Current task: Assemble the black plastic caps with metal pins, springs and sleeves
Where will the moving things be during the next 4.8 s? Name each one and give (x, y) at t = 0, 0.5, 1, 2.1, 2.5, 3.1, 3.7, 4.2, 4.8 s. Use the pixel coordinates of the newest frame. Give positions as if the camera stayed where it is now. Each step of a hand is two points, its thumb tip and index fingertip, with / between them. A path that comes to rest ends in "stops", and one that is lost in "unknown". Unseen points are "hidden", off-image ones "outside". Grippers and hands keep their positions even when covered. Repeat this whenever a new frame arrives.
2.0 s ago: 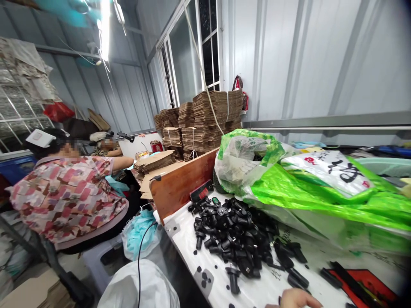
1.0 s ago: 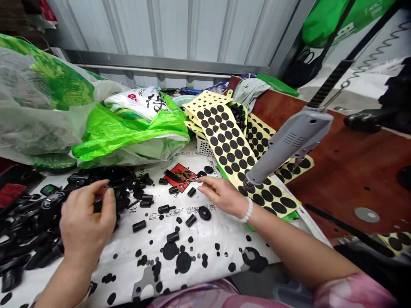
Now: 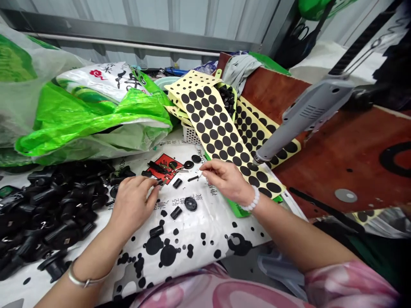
round black plastic cap: (189, 164) (189, 164) (189, 163) (148, 209) stops
flat metal pin: (201, 175) (213, 183) (216, 182) (209, 184) (212, 183) (212, 184) (210, 185) (208, 184) (215, 184)
left hand: (159, 187)/(158, 184) (179, 188)/(176, 185) (195, 166)/(192, 162) (123, 202)/(125, 191) (126, 185)/(127, 178) (122, 198)/(120, 191) (127, 203)/(127, 197) (160, 183)/(158, 177) (200, 161)/(199, 164)
right hand: (204, 171)/(199, 171) (221, 185)/(215, 183) (224, 183)/(217, 180) (219, 186)/(215, 181) (220, 185)/(216, 180) (221, 186)/(216, 182) (220, 187)/(215, 182) (217, 188)/(212, 186) (226, 188)/(220, 186)

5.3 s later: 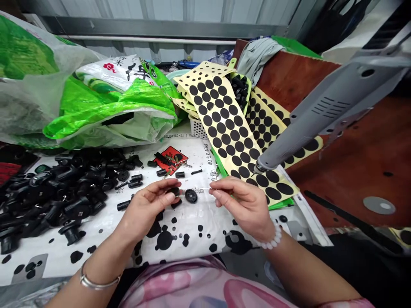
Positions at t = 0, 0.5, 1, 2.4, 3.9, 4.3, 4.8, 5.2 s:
round black plastic cap: (173, 192) (158, 213) (155, 217) (155, 219) (145, 224) (161, 209) (170, 200) (158, 214)
flat metal pin: (206, 190) (161, 213) (156, 219) hidden (141, 221) (146, 219) (153, 216) (158, 213)
black plastic sleeve: (135, 184) (135, 184) (135, 184) (135, 184) (135, 184) (135, 184) (136, 186) (149, 215)
left hand: (175, 193)/(176, 181) (160, 223)/(157, 194) (157, 224)/(156, 198) (162, 230)/(158, 213) (144, 223)/(155, 219) (136, 203)/(138, 190) (137, 190)/(137, 182) (147, 221)/(152, 208)
right hand: (216, 192)/(210, 187) (174, 217)/(162, 216) (162, 224)/(155, 222) (158, 217)/(153, 221) (138, 229)/(141, 221) (163, 210)/(162, 208) (173, 199)/(172, 198) (160, 216)/(157, 211)

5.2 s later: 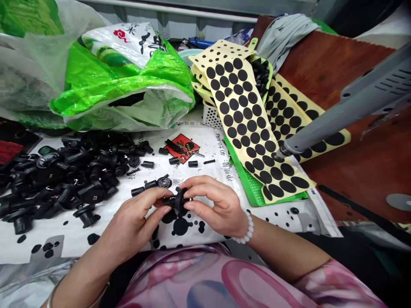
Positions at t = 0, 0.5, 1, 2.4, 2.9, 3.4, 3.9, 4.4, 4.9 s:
round black plastic cap: (179, 202) (174, 208) (175, 211) (156, 202) hidden hidden hidden hidden hidden
round black plastic cap: (164, 182) (164, 182) (164, 182) (164, 182) (164, 182) (164, 182) (166, 175) (180, 190) (179, 196)
flat metal pin: (185, 201) (184, 204) (182, 207) (164, 201) hidden hidden hidden hidden hidden
flat metal pin: hidden hidden hidden hidden (194, 151) (204, 159) (206, 183) (196, 188) (191, 197)
black plastic sleeve: (169, 202) (167, 209) (166, 212) (148, 203) hidden hidden hidden hidden hidden
left hand: (167, 208)/(172, 196) (168, 210)/(170, 202) (167, 214)/(170, 207) (137, 204)/(145, 195) unknown
right hand: (187, 204)/(184, 199) (182, 210)/(174, 203) (173, 226)/(175, 202) (168, 181)/(167, 197) (196, 153)/(196, 154) (209, 155)/(202, 154) (212, 181)/(208, 178) (206, 194)/(200, 189) (198, 203)/(194, 201)

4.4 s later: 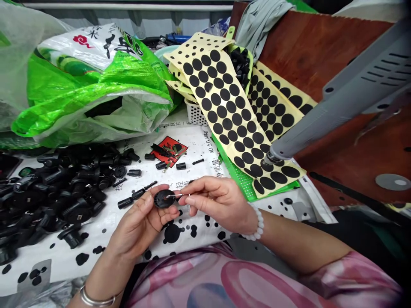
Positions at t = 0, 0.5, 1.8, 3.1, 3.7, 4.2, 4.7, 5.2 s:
round black plastic cap: (164, 198) (162, 205) (175, 218) (162, 219) (150, 218) (138, 233) (130, 255) (149, 220)
flat metal pin: (175, 196) (171, 206) hidden (166, 215) (153, 217) (141, 231) (132, 254) (153, 214)
left hand: (155, 195)/(166, 187) (156, 209)/(163, 190) (168, 226)/(178, 203) (155, 224)/(161, 221) (147, 219)/(158, 213) (148, 227)/(150, 224) (137, 261)/(137, 235) (146, 225)/(151, 224)
right hand: (186, 201)/(180, 196) (179, 211)/(174, 210) (177, 215)/(181, 216) unknown

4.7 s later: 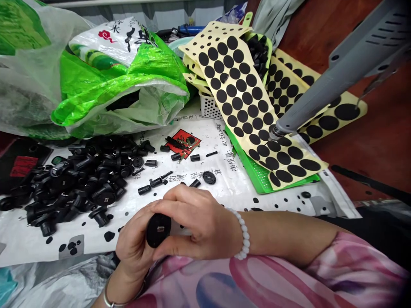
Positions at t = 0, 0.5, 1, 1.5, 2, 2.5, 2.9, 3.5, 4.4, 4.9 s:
round black plastic cap: (159, 230) (172, 203) (177, 207) (198, 192) (256, 149) (262, 149) (250, 155) (245, 159) (232, 165) (231, 166)
flat metal pin: (161, 229) (175, 198) (196, 182) (219, 165) (244, 147) (250, 146) (237, 153) (233, 156) (223, 163) (222, 165)
left hand: (163, 238)/(161, 215) (167, 208)/(172, 207) (171, 209)/(177, 206) (189, 201)/(197, 192) (202, 157)/(199, 150) (193, 159)/(192, 148) (159, 159)/(155, 154) (167, 151)/(168, 146) (141, 151)/(139, 144) (152, 164)/(151, 157)
right hand: (148, 266)/(150, 216) (169, 225)/(166, 186) (178, 215)/(174, 201) (206, 191)/(203, 191) (260, 152)/(264, 145) (268, 151)/(269, 143) (255, 157)/(257, 149) (250, 160)/(252, 151) (237, 165)/(237, 158) (236, 166)/(234, 159)

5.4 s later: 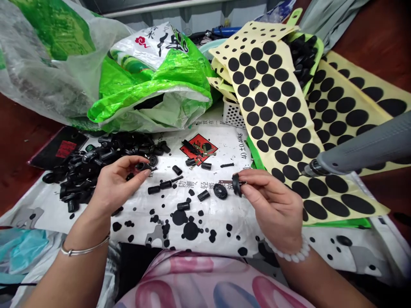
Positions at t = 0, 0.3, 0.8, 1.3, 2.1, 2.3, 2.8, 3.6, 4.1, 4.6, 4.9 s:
round black plastic cap: (236, 185) (215, 197) (179, 216) (178, 225) (171, 236) (174, 224) (185, 208) (177, 208) (185, 208) (164, 191) (120, 142)
flat metal pin: (226, 182) (205, 193) hidden hidden hidden hidden (192, 205) (184, 205) (191, 204) (170, 186) hidden
black plastic sleeve: (143, 166) (166, 197) (172, 215) (171, 223) (160, 237) (166, 222) (175, 212) (169, 211) (176, 213) (154, 196) hidden
left hand: (151, 170)/(148, 161) (174, 200)/(173, 190) (174, 217)/(184, 211) (173, 224)/(177, 229) (164, 243)/(167, 250) (169, 225)/(171, 230) (177, 216)/(182, 212) (172, 213)/(176, 204) (178, 217)/(181, 216) (155, 200)/(157, 189) (125, 142)/(119, 139)
right hand: (245, 186)/(243, 183) (223, 197)/(219, 194) (181, 221)/(175, 217) (179, 241)/(171, 218) (177, 256)/(168, 229) (171, 241)/(170, 211) (169, 236)/(176, 195) (170, 214)/(172, 200) (184, 225)/(172, 198) (173, 210)/(171, 185) (187, 208)/(186, 182)

